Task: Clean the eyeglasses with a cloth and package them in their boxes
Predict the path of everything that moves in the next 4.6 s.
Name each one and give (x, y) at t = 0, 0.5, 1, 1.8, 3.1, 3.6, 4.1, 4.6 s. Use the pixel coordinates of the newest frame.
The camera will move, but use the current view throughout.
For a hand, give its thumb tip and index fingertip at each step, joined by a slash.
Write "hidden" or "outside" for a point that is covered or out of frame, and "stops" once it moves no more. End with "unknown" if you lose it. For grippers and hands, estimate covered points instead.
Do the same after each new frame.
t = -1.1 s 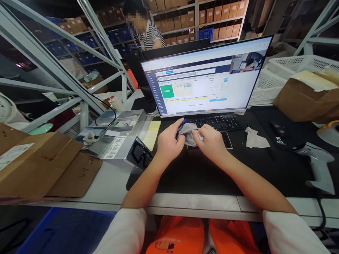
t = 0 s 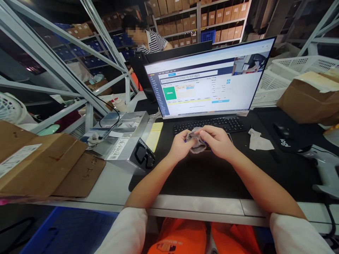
grey drawstring pouch: (197, 140) (192, 132) (189, 146) (176, 154) (248, 121) (265, 113) (253, 108) (249, 163)
black zippered glasses case: (229, 142) (229, 142) (229, 142) (229, 142) (212, 142) (205, 137) (210, 173) (204, 177)
left hand: (198, 139)/(194, 139) (182, 133)/(182, 130) (153, 120)/(149, 140) (121, 124)/(134, 144) (206, 147)/(200, 147) (200, 134)/(194, 136) (208, 190)/(200, 191) (197, 186)/(198, 171)
right hand: (201, 132)/(196, 136) (207, 140)/(205, 142) (217, 121)/(216, 122) (202, 139)/(206, 143) (259, 104)/(266, 109) (281, 97)/(288, 91) (274, 98)/(277, 96) (264, 182)/(277, 170)

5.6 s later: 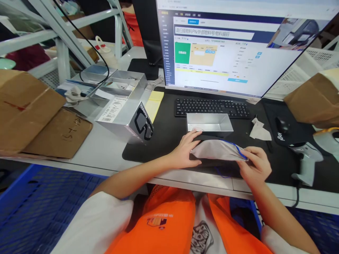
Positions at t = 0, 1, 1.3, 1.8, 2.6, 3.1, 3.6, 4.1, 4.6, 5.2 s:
grey drawstring pouch: (218, 150) (205, 146) (208, 150) (209, 148) (207, 147) (203, 147) (209, 147) (214, 146) (212, 149) (210, 153)
black zippered glasses case: (217, 162) (209, 155) (210, 158) (210, 157) (210, 157) (207, 158) (208, 165) (218, 155) (212, 159) (210, 160)
left hand: (201, 163)/(204, 143) (200, 159)/(200, 147) (200, 166)/(196, 158) (194, 159)/(206, 152) (198, 159)/(207, 157) (199, 163)/(210, 162) (205, 163)/(214, 155) (211, 149)/(208, 151) (212, 151)/(219, 148) (205, 150)/(212, 145)
right hand: (237, 157)/(239, 152) (219, 146)/(223, 152) (224, 156)/(227, 140) (234, 154)/(227, 149) (227, 153)/(230, 158) (209, 150)/(213, 157) (203, 160)/(207, 159) (230, 156)/(226, 148) (216, 158)/(210, 157) (215, 166)/(218, 160)

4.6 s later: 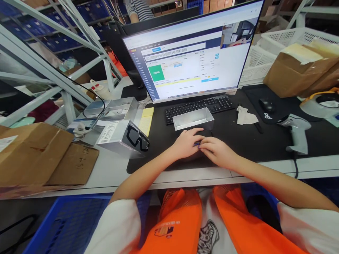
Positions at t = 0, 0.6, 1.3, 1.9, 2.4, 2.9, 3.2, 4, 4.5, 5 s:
grey drawstring pouch: (201, 144) (200, 147) (195, 147) hidden hidden hidden hidden hidden hidden hidden
black zippered glasses case: (199, 152) (200, 154) (196, 153) (201, 147) (205, 147) (207, 153) (207, 150) (202, 133) (201, 132) (198, 105)
left hand: (201, 145)/(206, 141) (194, 146)/(199, 140) (185, 145)/(189, 138) (198, 157)/(201, 136) (197, 157)/(199, 143) (209, 158)/(208, 139) (206, 139)/(209, 138) (165, 121)/(176, 129) (192, 129)/(187, 115) (178, 111)/(173, 102)
right hand: (203, 150)/(198, 151) (208, 158)/(209, 152) (204, 158)/(208, 149) (203, 154)/(202, 141) (217, 146)/(216, 147) (200, 141)/(206, 147) (206, 141)/(208, 139) (225, 133)/(227, 135) (222, 125)/(223, 128) (221, 96)/(214, 91)

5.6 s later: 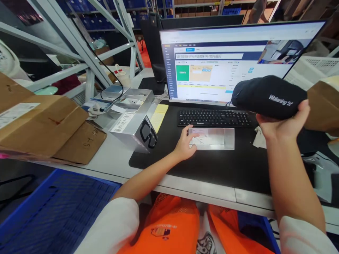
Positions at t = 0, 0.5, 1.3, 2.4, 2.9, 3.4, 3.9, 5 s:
black zippered glasses case: (269, 97) (261, 103) (204, 136) (204, 140) (209, 132) (198, 107) (210, 121) (205, 134)
silver inner box tray: (212, 139) (211, 137) (207, 147) stops
left hand: (193, 145)/(198, 137) (201, 151)/(197, 128) (196, 136)/(196, 135) (198, 141)/(196, 141) (199, 134)/(196, 112) (183, 107)/(182, 106) (193, 122)/(189, 112) (190, 125)/(190, 121)
right hand: (302, 102)/(280, 94) (294, 100)/(275, 94) (212, 129)/(211, 132) (204, 137)/(205, 140) (210, 117)/(214, 119) (207, 140)/(203, 130) (227, 115)/(224, 113) (215, 129)/(212, 126)

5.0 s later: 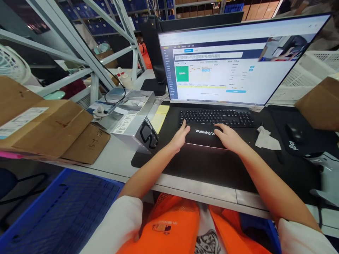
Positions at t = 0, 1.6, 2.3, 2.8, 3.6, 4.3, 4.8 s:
black zippered glasses case: (204, 134) (198, 129) (204, 130) (208, 131) hidden hidden hidden
silver inner box tray: (204, 147) (190, 131) (216, 136) (206, 134) hidden hidden hidden
silver box sleeve with glasses print: (136, 131) hidden (182, 126) (179, 125) (190, 132) (200, 138) (195, 135)
grey barcode scanner: (329, 173) (329, 173) (329, 173) (329, 173) (329, 173) (338, 186) (273, 171)
right hand: (214, 129)/(212, 126) (198, 141)/(199, 124) (197, 143)/(199, 123) (213, 137)/(209, 127) (251, 145)/(252, 139) (321, 177)/(305, 174) (256, 172)/(264, 184)

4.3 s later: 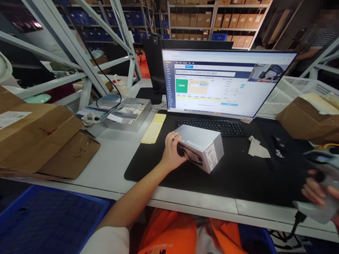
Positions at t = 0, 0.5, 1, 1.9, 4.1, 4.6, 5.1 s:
silver box sleeve with glasses print: (199, 147) (195, 144) (199, 158) (200, 152) (192, 149) stops
grey barcode scanner: (324, 190) (271, 178) (254, 170) (255, 171) (255, 171) (255, 171) hidden
black computer mouse: (279, 142) (279, 142) (279, 142) (282, 141) (287, 146) stops
yellow label sheet: (154, 128) (154, 128) (154, 128) (154, 128) (155, 128) (151, 115) (167, 98)
left hand: (186, 152)/(181, 138) (183, 150)/(180, 135) (189, 172)/(191, 148) (173, 135)/(182, 138) (162, 126)/(155, 122) (152, 115)/(149, 108) (170, 106)/(164, 101)
right hand: (311, 182)/(297, 180) (257, 181)/(265, 192) (265, 156)/(266, 163) (273, 139)/(280, 137) (280, 151)/(283, 142) (250, 148)/(248, 139) (167, 107)/(171, 112)

